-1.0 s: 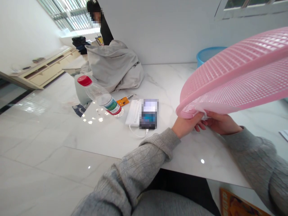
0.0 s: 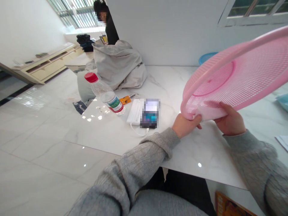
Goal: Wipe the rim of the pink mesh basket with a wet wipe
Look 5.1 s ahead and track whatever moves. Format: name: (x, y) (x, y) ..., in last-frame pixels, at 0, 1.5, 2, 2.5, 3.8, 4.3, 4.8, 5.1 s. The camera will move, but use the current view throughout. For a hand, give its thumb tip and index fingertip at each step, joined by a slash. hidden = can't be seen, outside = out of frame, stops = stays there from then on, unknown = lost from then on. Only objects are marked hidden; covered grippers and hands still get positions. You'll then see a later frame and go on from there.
pink mesh basket: (236, 75) (251, 72) (249, 70) (247, 71) (248, 72) (247, 70) (250, 78) (226, 80)
white wet wipe: (208, 113) (209, 115) (209, 115) (209, 114) (208, 114) (206, 112) (199, 113) (183, 115)
left hand: (202, 117)/(200, 128) (210, 116)/(196, 110) (211, 115)/(201, 117) (211, 115)/(200, 120) (209, 116)/(199, 118) (208, 111)/(198, 119) (204, 114)/(197, 122) (190, 112)/(184, 121)
right hand: (217, 102)/(214, 100) (217, 100)/(214, 98) (216, 101)/(215, 98) (217, 101)/(213, 98) (226, 100)/(224, 95) (223, 100)/(220, 96) (228, 99)/(226, 96) (214, 101)/(207, 97)

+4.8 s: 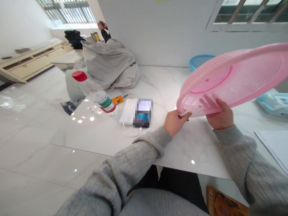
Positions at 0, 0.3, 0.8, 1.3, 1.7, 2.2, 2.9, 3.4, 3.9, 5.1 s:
pink mesh basket: (232, 79) (212, 81) (190, 88) (209, 85) (218, 85) (235, 71) (240, 69) (239, 69) (242, 66) (231, 75)
white wet wipe: (189, 112) (174, 114) (158, 113) (171, 108) (181, 113) (190, 117) (194, 119) (192, 115) (192, 115) (188, 118)
left hand: (193, 113)/(188, 120) (181, 111)/(175, 120) (166, 111)/(163, 116) (182, 103)/(177, 110) (189, 108)/(184, 114) (191, 110)/(182, 113) (188, 118)/(185, 107) (189, 117)/(184, 110) (192, 114)/(182, 107) (165, 124)/(166, 110)
right hand: (214, 98)/(213, 96) (202, 100)/(196, 97) (191, 105)/(184, 99) (198, 103)/(193, 96) (198, 104)/(192, 98) (204, 102)/(200, 98) (207, 99)/(203, 96) (205, 100)/(199, 97) (208, 99)/(204, 96) (207, 101)/(203, 97)

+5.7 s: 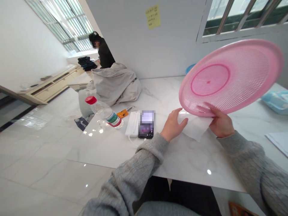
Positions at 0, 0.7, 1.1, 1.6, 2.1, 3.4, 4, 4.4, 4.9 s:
pink mesh basket: (229, 78) (234, 76) (242, 71) (239, 71) (239, 71) (213, 85) (209, 85) (217, 83) (199, 88)
white wet wipe: (195, 125) (202, 127) (202, 127) (201, 133) (192, 119) (183, 122) (186, 123) (187, 119) (182, 127)
left hand: (186, 119)/(184, 109) (194, 126)/(198, 122) (193, 128)/(200, 128) (204, 142)/(205, 140) (203, 121)/(200, 125) (187, 112)/(189, 124) (187, 112)/(188, 124) (183, 116)/(182, 123) (166, 132)/(165, 123)
right hand: (209, 106)/(204, 103) (206, 107)/(200, 104) (207, 107)/(203, 103) (206, 109)/(204, 106) (213, 106)/(210, 104) (199, 110)/(192, 107) (191, 120)/(189, 111) (195, 116)/(194, 108) (191, 118)/(188, 110)

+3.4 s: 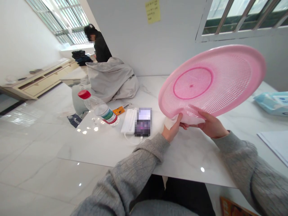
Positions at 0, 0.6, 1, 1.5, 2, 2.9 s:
pink mesh basket: (211, 84) (206, 84) (214, 83) (196, 87) (210, 84) (212, 91)
left hand: (185, 110)/(185, 122) (184, 110)/(184, 123) (180, 115)/(178, 121) (163, 131)/(162, 121) (185, 117)/(179, 112) (184, 115)/(182, 118)
right hand: (196, 109)/(189, 105) (188, 118)/(186, 110) (192, 115)/(190, 107) (188, 116)/(185, 109) (191, 112)/(189, 106) (189, 115)/(186, 107)

